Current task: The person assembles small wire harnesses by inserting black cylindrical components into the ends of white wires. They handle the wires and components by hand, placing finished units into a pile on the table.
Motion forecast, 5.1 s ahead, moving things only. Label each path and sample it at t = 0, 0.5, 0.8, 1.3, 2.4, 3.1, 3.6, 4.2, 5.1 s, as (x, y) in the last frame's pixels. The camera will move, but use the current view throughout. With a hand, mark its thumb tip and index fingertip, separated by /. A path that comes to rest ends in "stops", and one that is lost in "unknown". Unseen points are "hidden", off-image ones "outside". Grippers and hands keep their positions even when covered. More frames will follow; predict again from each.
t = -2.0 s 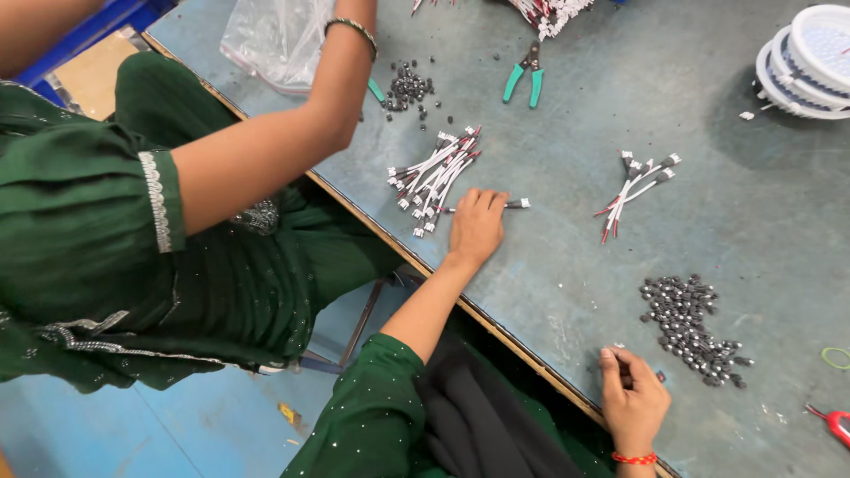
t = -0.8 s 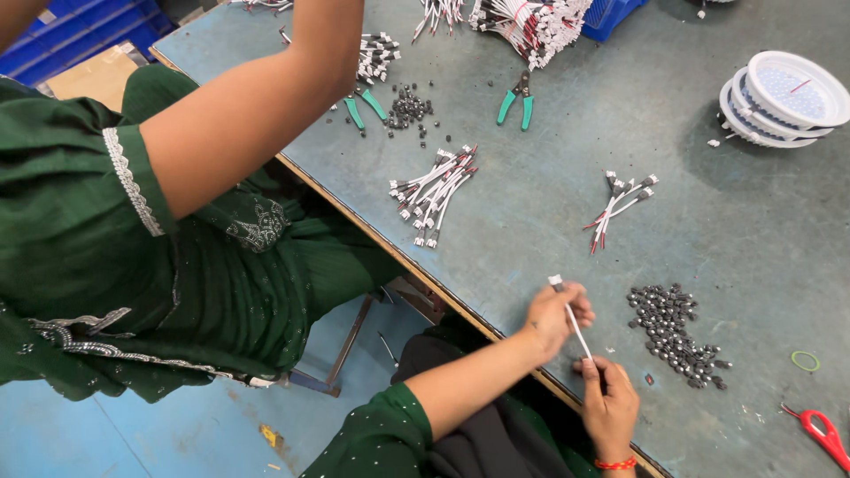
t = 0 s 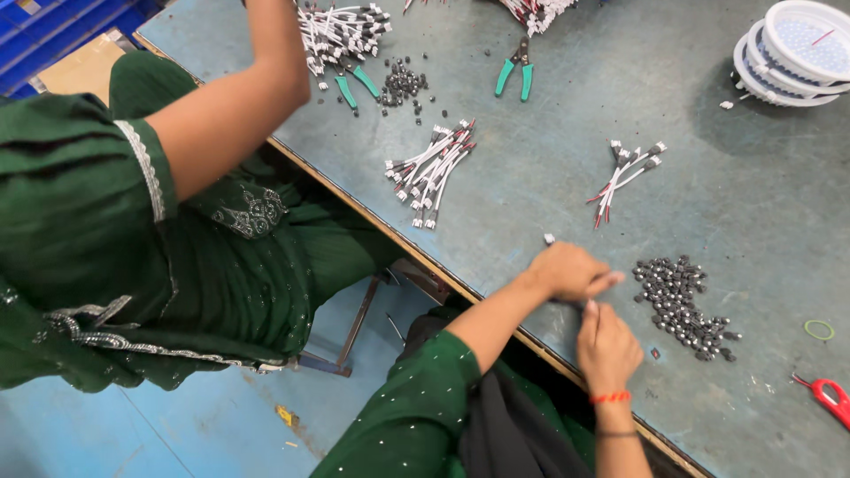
white wire with connector: (572, 275) (525, 230) (516, 225) (595, 177) (617, 167) stops
white wire with connector: hidden hidden hidden hidden (459, 200) (497, 233) (576, 290) (559, 276) (546, 251)
left hand: (618, 280)/(595, 283) (554, 217)/(542, 218) (533, 213)/(510, 218) (585, 193)/(587, 172) (469, 184)/(462, 185) (529, 255)/(532, 247) (602, 317)/(598, 324) (565, 229)/(570, 249) (569, 214)/(560, 212)
right hand: (590, 308)/(593, 318) (607, 410)/(596, 417) (615, 360)/(621, 360) (637, 367)/(642, 368) (649, 364)/(652, 366) (631, 354)/(633, 351) (591, 338)/(602, 330) (569, 316)/(569, 330) (633, 361)/(644, 363)

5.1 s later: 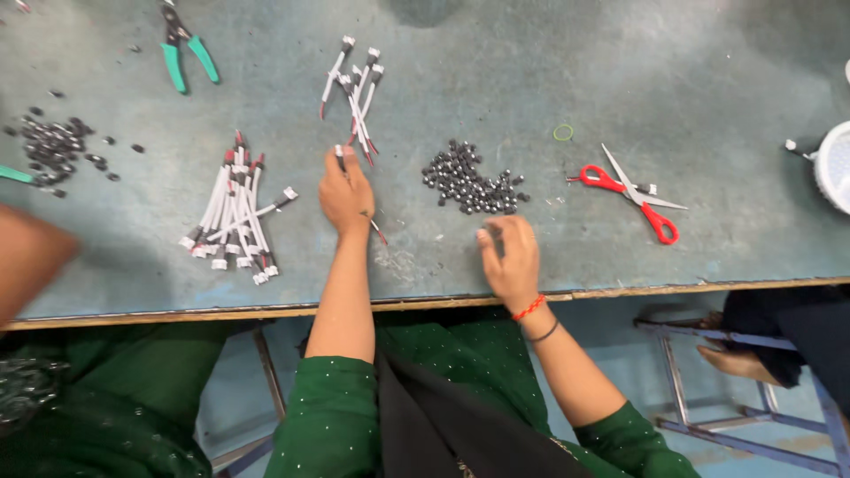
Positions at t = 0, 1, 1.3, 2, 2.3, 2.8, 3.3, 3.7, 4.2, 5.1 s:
white wire with connector: (255, 215) (257, 200) (327, 211) (314, 233) (394, 231) (363, 193) (378, 215) (359, 204) (346, 83) hidden
white wire with connector: hidden hidden (311, 201) (311, 201) (311, 201) (311, 201) (311, 201) (311, 201) (311, 201) (330, 146)
left hand: (350, 149)/(344, 153) (297, 194)/(286, 188) (355, 198)/(341, 186) (319, 230)/(319, 213) (347, 212)/(354, 208) (321, 157)/(330, 172) (343, 162)/(347, 178) (338, 152)/(338, 162) (343, 33)/(323, 17) (256, 201)/(263, 184)
right hand: (483, 236)/(491, 231) (501, 227)/(505, 226) (478, 237)/(479, 237) (462, 240)/(466, 232) (391, 264)/(394, 243) (377, 233)/(386, 244) (393, 251)/(404, 263) (493, 260)/(500, 260) (506, 244)/(513, 239) (477, 245)/(484, 246)

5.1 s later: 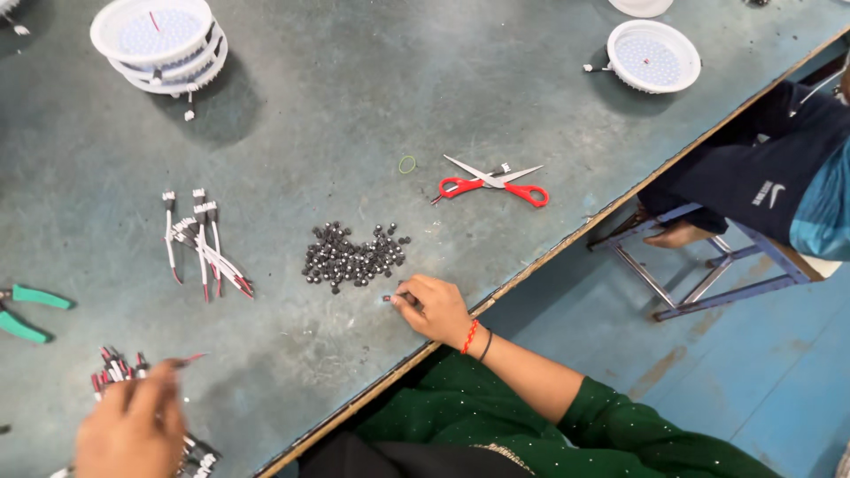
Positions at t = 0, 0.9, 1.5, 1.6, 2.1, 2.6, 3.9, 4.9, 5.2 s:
white wire with connector: (143, 382) (325, 382) (319, 378) (319, 376) (320, 367) (324, 363) stops
left hand: (171, 388)/(169, 368) (349, 357)/(344, 340) (350, 357)/(348, 341) (350, 354)/(348, 340) (349, 338)/(343, 332) stops
right hand: (394, 299)/(401, 296) (357, 357)/(365, 343) (359, 357)/(364, 344) (358, 355)/(363, 343) (359, 355)/(367, 343) stops

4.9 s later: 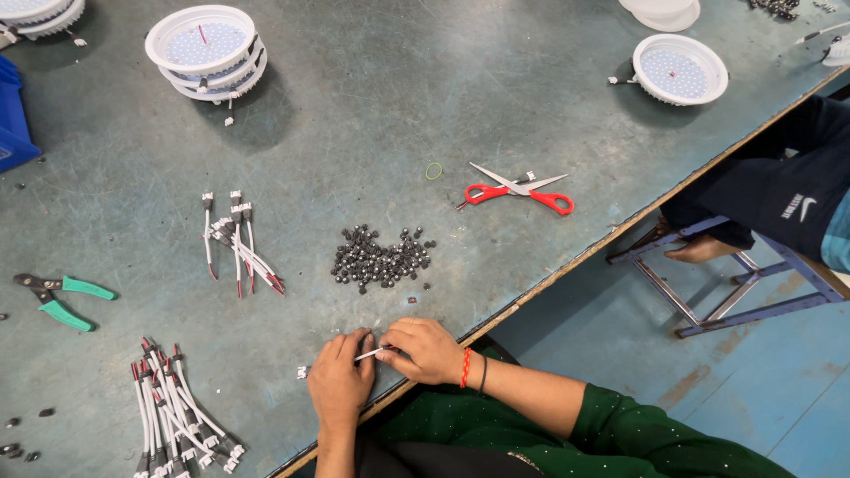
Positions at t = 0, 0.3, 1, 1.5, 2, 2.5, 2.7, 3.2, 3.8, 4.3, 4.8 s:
white wire with connector: (353, 358) (353, 359) (354, 359) (343, 350) (319, 346) (306, 334) (305, 335) (324, 323) (320, 320) (320, 317) (230, 231)
left hand: (371, 338)/(364, 332) (371, 339)/(365, 332) (371, 339)/(365, 333) (323, 345)/(284, 340) (263, 324)/(282, 314) (258, 315)/(280, 309) (256, 312)/(275, 306) (282, 298)/(295, 299) (272, 296)/(285, 299) (292, 284)/(281, 274) (224, 192)/(198, 185)
right hand: (379, 359)/(389, 347) (379, 359)/(389, 347) (380, 360)/(390, 347) (381, 356)/(391, 348) (352, 355)/(364, 354) (338, 341)/(353, 351) (340, 335)/(351, 340) (360, 334)/(369, 343) (372, 379)/(395, 421) (433, 267)/(434, 262) (452, 279)/(457, 275)

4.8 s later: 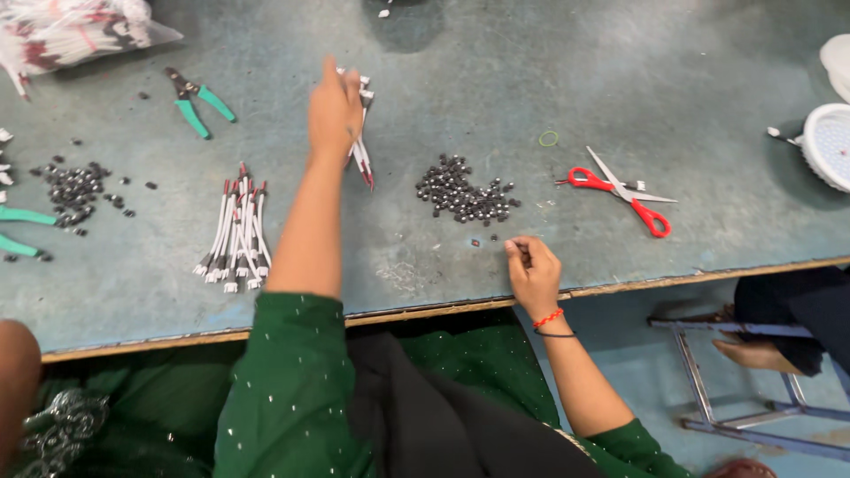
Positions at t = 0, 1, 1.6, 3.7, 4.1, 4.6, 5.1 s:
white wire with connector: hidden (229, 230) (395, 265) (339, 205) (344, 206) (339, 111) (337, 108)
left hand: (353, 70)/(333, 55) (245, 193)/(240, 200) (434, 255)/(427, 258) (302, 176)/(307, 178) (322, 172)/(322, 170) (341, 73)/(330, 78) (331, 130)/(324, 133)
right hand: (509, 243)/(514, 243) (509, 243)/(516, 244) (446, 273)/(447, 252) (414, 324)/(413, 314) (491, 237)/(495, 232) (494, 245)/(500, 241) (494, 244)/(500, 241)

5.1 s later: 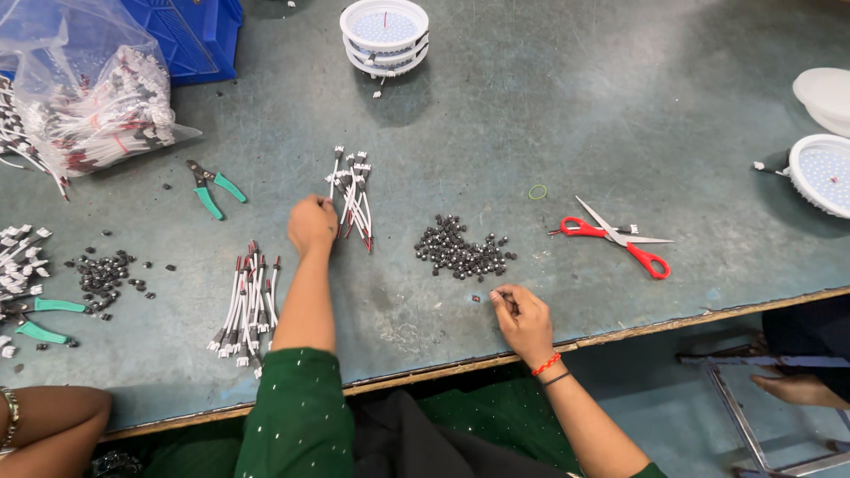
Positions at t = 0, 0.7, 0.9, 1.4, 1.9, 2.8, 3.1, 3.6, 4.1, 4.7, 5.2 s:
white wire with connector: (333, 181) (331, 183) (331, 182) (347, 200) stops
white wire with connector: hidden hidden hidden hidden hidden (349, 326) (403, 326) (373, 304) (371, 275) (380, 269) (385, 280)
left hand: (331, 199)/(325, 201) (331, 200)/(319, 204) (335, 201)/(325, 204) (354, 254)/(348, 251) (349, 303)/(344, 297) (365, 318)/(366, 306) (425, 323)/(424, 318) (330, 281)/(355, 273) (347, 237)/(354, 244) (360, 230)/(364, 244) (372, 242)/(368, 234)
right hand: (494, 295)/(500, 292) (492, 297)/(497, 294) (491, 296)/(497, 294) (495, 295)/(500, 293) (500, 290)/(505, 289) (458, 306)/(458, 301) (434, 335)/(438, 323) (401, 330)/(406, 333) (396, 293)/(393, 314) (479, 397)/(482, 414) (514, 292)/(518, 287)

